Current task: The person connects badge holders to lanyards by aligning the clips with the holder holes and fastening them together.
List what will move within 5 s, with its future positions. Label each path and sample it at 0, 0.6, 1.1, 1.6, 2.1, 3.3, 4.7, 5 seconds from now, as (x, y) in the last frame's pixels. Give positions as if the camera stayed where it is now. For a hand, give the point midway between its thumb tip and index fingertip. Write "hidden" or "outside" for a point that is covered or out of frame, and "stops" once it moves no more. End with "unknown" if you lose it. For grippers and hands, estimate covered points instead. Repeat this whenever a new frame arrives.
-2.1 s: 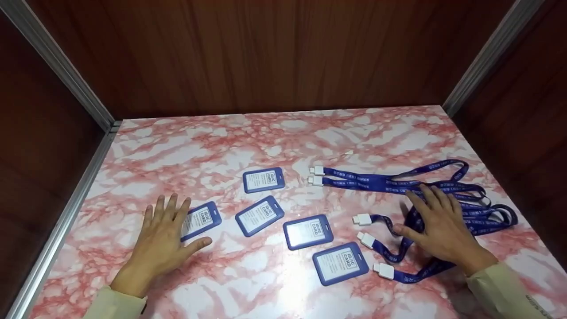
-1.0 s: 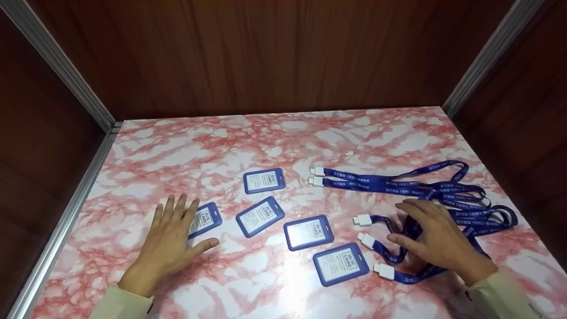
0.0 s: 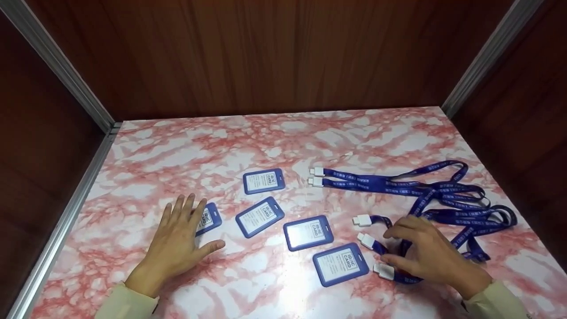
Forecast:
right hand: (386, 246) (383, 260) (385, 267) (387, 274) (390, 276) (383, 259) stops

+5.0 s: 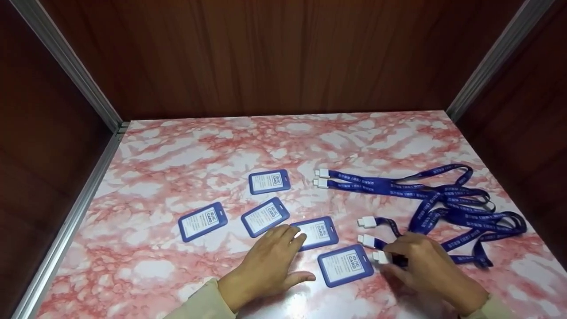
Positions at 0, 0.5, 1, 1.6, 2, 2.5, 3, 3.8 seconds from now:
left hand: (315, 252) (329, 260) (339, 270) (339, 271) (339, 267) (335, 266) stops

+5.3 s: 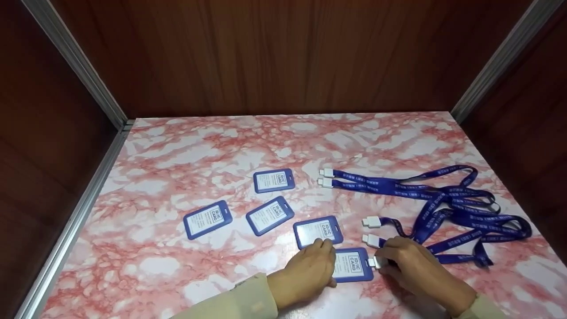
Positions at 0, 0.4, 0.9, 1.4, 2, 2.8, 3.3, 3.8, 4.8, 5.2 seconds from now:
left hand: (338, 267) (339, 267) (339, 266) (339, 267) (340, 268) (340, 268) (339, 267) (343, 265) (323, 246) (313, 241)

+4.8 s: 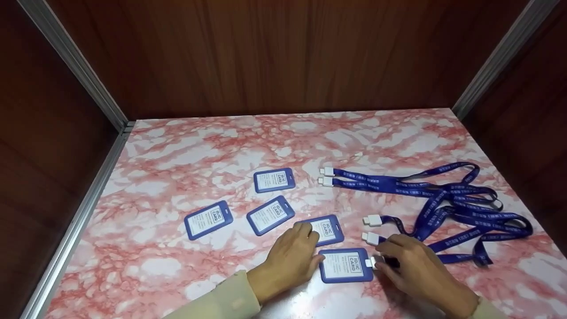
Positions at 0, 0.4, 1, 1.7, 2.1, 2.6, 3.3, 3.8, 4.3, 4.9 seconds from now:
left hand: (323, 246) (314, 241) (307, 237) (300, 236) (296, 238) (294, 238) (297, 237) (303, 233) (311, 230) (314, 227)
right hand: (379, 255) (378, 254) (381, 247) (380, 238) (376, 236) (374, 235) (375, 237) (374, 235) stops

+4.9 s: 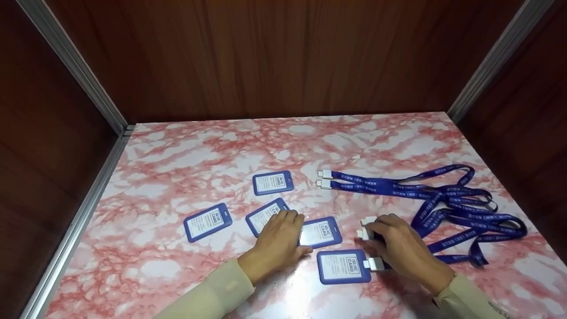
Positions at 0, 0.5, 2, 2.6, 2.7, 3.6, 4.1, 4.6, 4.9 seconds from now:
right hand: (370, 233) (368, 233) (361, 237) (358, 237) (357, 237) stops

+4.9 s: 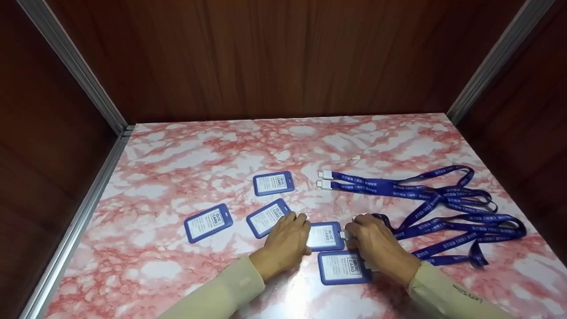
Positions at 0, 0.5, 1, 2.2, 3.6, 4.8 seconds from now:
left hand: (313, 236) (313, 237) (314, 236) (314, 230) (293, 233) (284, 241)
right hand: (354, 237) (354, 235) (354, 236) (355, 233) (361, 232) (368, 218)

